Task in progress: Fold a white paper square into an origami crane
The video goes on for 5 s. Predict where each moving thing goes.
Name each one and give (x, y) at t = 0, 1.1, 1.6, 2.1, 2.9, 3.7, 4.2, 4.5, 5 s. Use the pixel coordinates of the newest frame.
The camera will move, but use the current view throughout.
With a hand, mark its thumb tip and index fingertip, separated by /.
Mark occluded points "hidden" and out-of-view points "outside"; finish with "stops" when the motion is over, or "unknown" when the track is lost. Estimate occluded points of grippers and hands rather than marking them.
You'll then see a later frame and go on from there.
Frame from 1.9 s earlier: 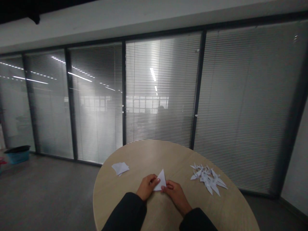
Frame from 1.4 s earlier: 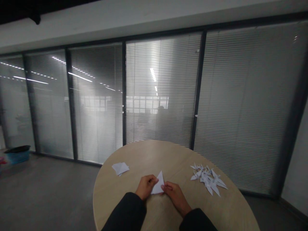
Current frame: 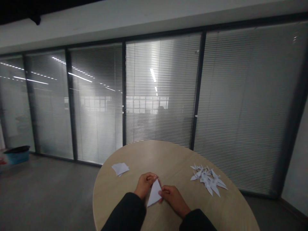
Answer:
white origami paper with one printed side: (155, 193) (155, 192) (155, 191) (155, 190) (160, 181) (159, 180) (162, 181) stops
left hand: (158, 177)/(158, 179) (155, 173)/(155, 178) (155, 173)/(154, 180) (156, 174)/(157, 180) (158, 176)/(157, 183) (156, 174)/(156, 181) (160, 179)/(160, 177) (165, 188)/(163, 175) (162, 182)/(162, 178)
right hand: (159, 191)/(158, 196) (158, 192)/(159, 196) (157, 192)/(158, 196) (157, 192)/(157, 197) (162, 184)/(160, 187) (162, 184)/(160, 186) (163, 183)/(163, 187) stops

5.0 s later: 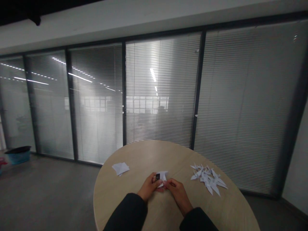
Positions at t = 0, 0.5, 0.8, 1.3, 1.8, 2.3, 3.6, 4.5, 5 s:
white origami paper with one printed side: (162, 178) (157, 179) (158, 180) (157, 180) (159, 177) (160, 178) (161, 178) (156, 188) (158, 185)
left hand: (162, 181)/(162, 177) (158, 177)/(157, 177) (158, 178)/(158, 179) (157, 178)/(158, 177) (160, 181)/(158, 172) (162, 183)/(156, 171) (152, 169)/(157, 178) (157, 178)/(157, 178) (159, 179)/(157, 179)
right hand: (164, 181)/(164, 187) (165, 180)/(166, 185) (166, 181)/(164, 173) (163, 186)/(161, 182) (165, 180)/(167, 181) (162, 185)/(165, 181) (165, 185)/(164, 184) (160, 186)/(161, 180) (161, 186)/(162, 182)

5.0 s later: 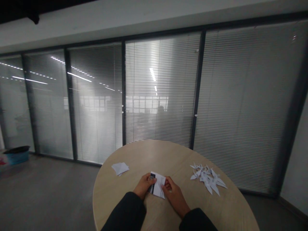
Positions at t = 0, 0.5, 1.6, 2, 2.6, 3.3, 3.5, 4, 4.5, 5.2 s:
white origami paper with one printed side: (157, 185) (159, 186) (157, 180) (160, 181) stops
left hand: (158, 179)/(157, 179) (159, 178)/(159, 179) (158, 180)/(158, 178) (159, 181)/(161, 181) (162, 187)/(160, 177) (161, 182)/(160, 175) (161, 181)/(160, 175) (160, 181)/(160, 175) (162, 184)/(160, 174) (163, 187)/(157, 173)
right hand: (161, 185)/(161, 182) (163, 181)/(162, 180) (160, 185)/(161, 184) (163, 182)/(162, 183) (164, 182)/(165, 173) (166, 179)/(165, 177) (166, 179)/(165, 177) (166, 179)/(164, 178) stops

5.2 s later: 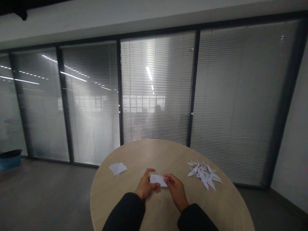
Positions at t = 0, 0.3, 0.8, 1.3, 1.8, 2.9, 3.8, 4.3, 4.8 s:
left hand: (161, 185)/(155, 172) (159, 183)/(153, 171) (160, 183)/(153, 171) (161, 182)/(152, 170) (160, 181)/(153, 172) (158, 179)/(151, 173) (156, 177)/(152, 175) (155, 175)/(154, 175) (154, 175)/(156, 176)
right hand: (163, 177)/(163, 178) (160, 182)/(163, 175) (160, 184)/(163, 178) (161, 184)/(165, 178) (162, 184)/(165, 178) (162, 182)/(166, 178) (163, 182)/(163, 177) (162, 182)/(160, 178) (164, 180)/(161, 180)

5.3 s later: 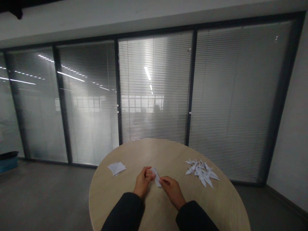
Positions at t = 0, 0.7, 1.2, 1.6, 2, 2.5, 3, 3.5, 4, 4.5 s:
left hand: (155, 175)/(152, 168) (157, 177)/(153, 167) (155, 173)/(153, 166) (153, 172)/(155, 170) (155, 174)/(155, 172) (154, 174)/(152, 173) (156, 177)/(155, 174) (158, 178)/(159, 176) (160, 181)/(157, 169) (160, 179)/(157, 173)
right hand: (160, 180)/(158, 181) (158, 182)/(158, 178) (160, 177)/(159, 177) (162, 176)/(164, 176) (162, 177)/(161, 177) (162, 186)/(155, 180) (158, 181)/(158, 181) (162, 176)/(163, 177) (163, 176)/(164, 172) (161, 177)/(162, 175)

